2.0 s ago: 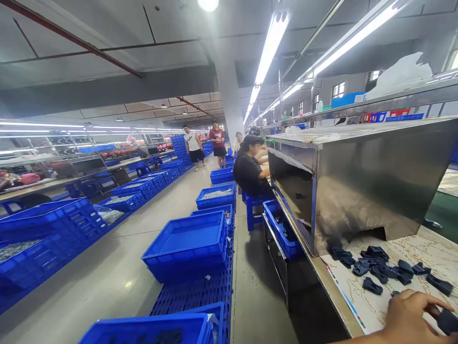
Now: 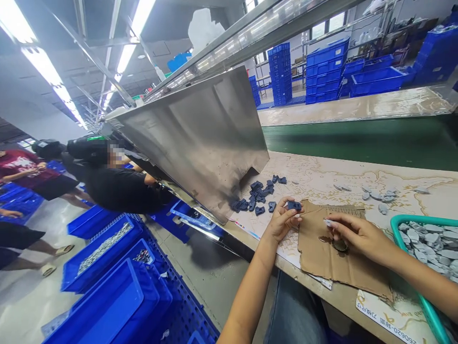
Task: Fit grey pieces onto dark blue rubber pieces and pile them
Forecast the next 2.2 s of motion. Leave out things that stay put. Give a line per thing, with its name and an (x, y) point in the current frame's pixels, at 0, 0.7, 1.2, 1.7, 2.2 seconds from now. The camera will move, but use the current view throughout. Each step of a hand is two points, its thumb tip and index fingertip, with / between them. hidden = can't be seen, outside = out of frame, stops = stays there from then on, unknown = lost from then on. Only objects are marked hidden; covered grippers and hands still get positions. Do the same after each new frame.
dark blue rubber piece: (294, 206) (300, 211) (304, 217) (314, 225) (315, 227)
small grey piece: (329, 223) (335, 225) (335, 240) (334, 223) (328, 227)
left hand: (298, 211)/(292, 201) (307, 219)/(300, 209) (313, 225)/(303, 215) (324, 233)/(319, 224) (322, 233)/(320, 225)
right hand: (331, 221)/(320, 223) (332, 225)/(332, 229) (332, 236)/(336, 241) (336, 216)/(338, 219) (330, 219)/(332, 224)

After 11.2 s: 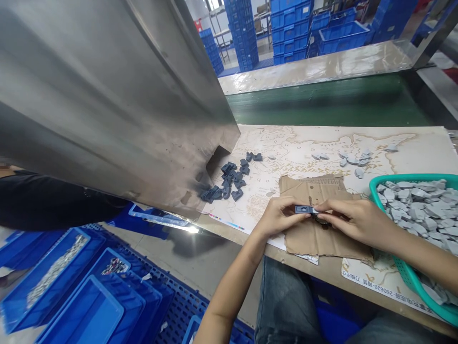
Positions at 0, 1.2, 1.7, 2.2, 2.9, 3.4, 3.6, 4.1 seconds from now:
dark blue rubber piece: (303, 209) (326, 117) (304, 122) stops
small grey piece: (316, 211) (332, 112) (315, 122) stops
dark blue rubber piece: (258, 158) (272, 158) (275, 163) (280, 169) (281, 169) (264, 167) (273, 169) (279, 167)
small grey piece: hidden hidden hidden (429, 199) (339, 200) (335, 207) (335, 208) (338, 201)
left hand: (312, 216)/(310, 210) (270, 163)/(274, 154) (277, 168)/(278, 157) (280, 173)/(285, 166) (284, 174)/(286, 164) (274, 159)/(268, 167) (284, 164)/(278, 166) (281, 167)/(284, 164)
right hand: (323, 212)/(314, 214) (345, 111)/(346, 112) (404, 149)/(407, 156) (426, 201)/(427, 200) (331, 203)/(330, 198) (328, 208)/(332, 211) (327, 204)/(334, 211) (333, 204)/(325, 199)

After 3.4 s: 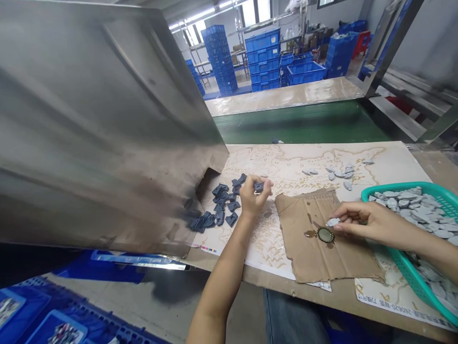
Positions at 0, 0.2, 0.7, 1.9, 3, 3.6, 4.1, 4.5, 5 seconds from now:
dark blue rubber piece: (259, 187) (268, 188) (273, 187) (309, 202) (321, 210) (322, 216) (311, 129) stops
small grey piece: (333, 222) (332, 222) (333, 216) (333, 213) (335, 208) (335, 215) (318, 127) (316, 132) (316, 132)
dark blue rubber piece: (243, 178) (243, 178) (243, 178) (243, 178) (243, 178) (243, 178) (247, 177) (254, 172) (277, 183)
left hand: (268, 179)/(263, 187) (279, 183)/(272, 185) (276, 186)/(277, 183) (311, 214)/(320, 194) (318, 219)/(324, 210) (324, 227)/(327, 218) (250, 179)/(245, 170) (252, 178)/(257, 171) (283, 185)/(276, 181)
right hand: (329, 225)/(330, 226) (327, 221)/(332, 226) (331, 219)/(321, 213) (330, 215)/(328, 216) (331, 212)/(328, 213) (336, 219)/(323, 222) (326, 139)/(328, 139) (332, 134)/(332, 132) (395, 208)/(388, 209)

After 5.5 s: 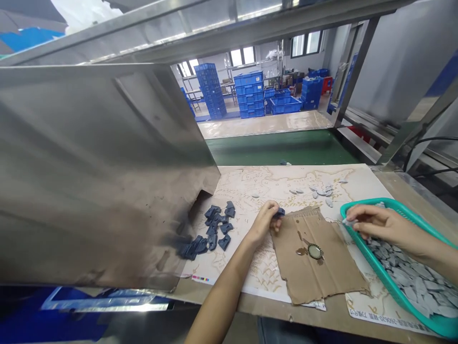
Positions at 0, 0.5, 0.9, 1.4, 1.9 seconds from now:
dark blue rubber piece: (280, 212) (288, 219) (293, 223) (291, 225) (300, 221)
small grey piece: (348, 221) (315, 240) (313, 250) (314, 236) (313, 227)
left hand: (280, 208)/(275, 210) (299, 227)/(292, 220) (301, 237)/(295, 227) (304, 236)/(285, 228) (301, 231)/(295, 234)
right hand: (346, 220)/(346, 221) (316, 236)/(313, 242) (313, 244)/(313, 258) (315, 233)/(311, 239) (316, 226)/(311, 227)

